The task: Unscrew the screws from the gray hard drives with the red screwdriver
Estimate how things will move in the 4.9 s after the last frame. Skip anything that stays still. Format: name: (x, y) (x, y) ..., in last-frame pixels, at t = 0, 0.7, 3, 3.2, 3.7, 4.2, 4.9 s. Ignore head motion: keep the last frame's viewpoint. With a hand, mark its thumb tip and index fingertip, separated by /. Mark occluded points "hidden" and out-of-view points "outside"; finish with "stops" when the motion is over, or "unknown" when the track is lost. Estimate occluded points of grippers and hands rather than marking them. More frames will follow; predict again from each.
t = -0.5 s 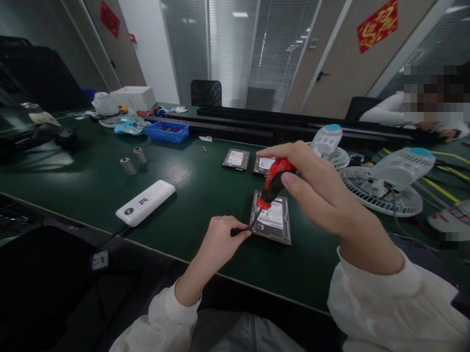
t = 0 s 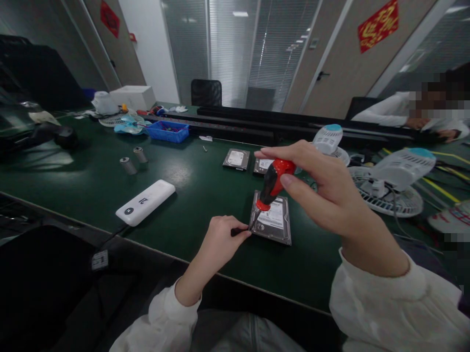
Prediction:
right hand: (279, 176)/(260, 153) (264, 188)/(262, 163) (269, 180)/(256, 160) (269, 182)/(257, 160) (260, 190)/(260, 165) (266, 183)/(262, 166) (278, 179)/(266, 152)

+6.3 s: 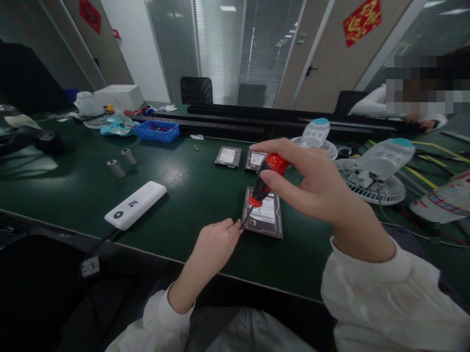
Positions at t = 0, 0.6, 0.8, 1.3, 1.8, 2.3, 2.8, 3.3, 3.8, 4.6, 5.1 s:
right hand: (263, 174)/(250, 154) (261, 170)/(252, 156) (264, 171)/(250, 151) (257, 177)/(251, 154) (249, 186)/(248, 155) (255, 177)/(256, 165) (260, 177)/(255, 160) (267, 173)/(258, 160) (281, 172)/(261, 156) (269, 170)/(259, 161) (265, 176)/(252, 152)

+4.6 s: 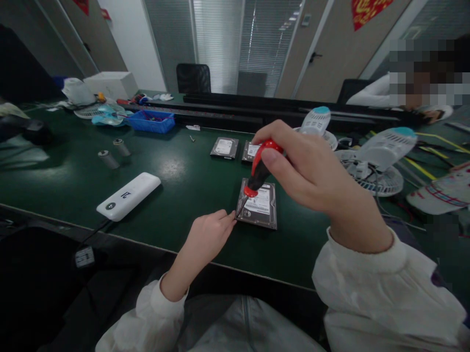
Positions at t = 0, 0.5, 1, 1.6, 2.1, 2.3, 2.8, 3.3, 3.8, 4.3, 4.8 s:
right hand: (259, 156)/(251, 148) (255, 163)/(243, 137) (264, 156)/(240, 141) (253, 164)/(244, 141) (249, 165)/(247, 143) (260, 161)/(242, 145) (259, 159)/(245, 138) (250, 168)/(252, 145) (250, 170)/(252, 149) (253, 167)/(260, 157) (249, 172)/(258, 152)

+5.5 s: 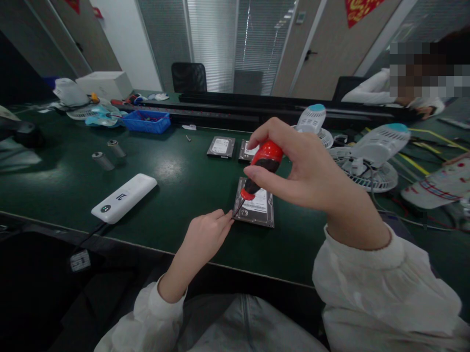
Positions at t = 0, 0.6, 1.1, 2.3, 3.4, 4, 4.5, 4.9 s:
right hand: (249, 171)/(250, 154) (251, 168)/(250, 151) (253, 168)/(251, 152) (258, 165)/(249, 151) (247, 169)/(252, 151) (259, 165)/(251, 152) (255, 168)/(250, 152) (256, 169)/(245, 152)

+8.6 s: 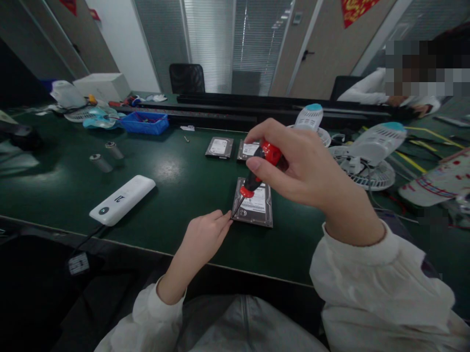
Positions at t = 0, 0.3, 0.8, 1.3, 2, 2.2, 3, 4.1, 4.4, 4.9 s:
right hand: (248, 162)/(246, 148) (245, 167)/(249, 149) (244, 168)/(251, 152) (241, 170)/(250, 150) (255, 163)/(247, 149) (246, 156)/(250, 143) (248, 158)/(252, 149) (256, 162)/(254, 150) (251, 167)/(254, 153) (250, 166)/(254, 150)

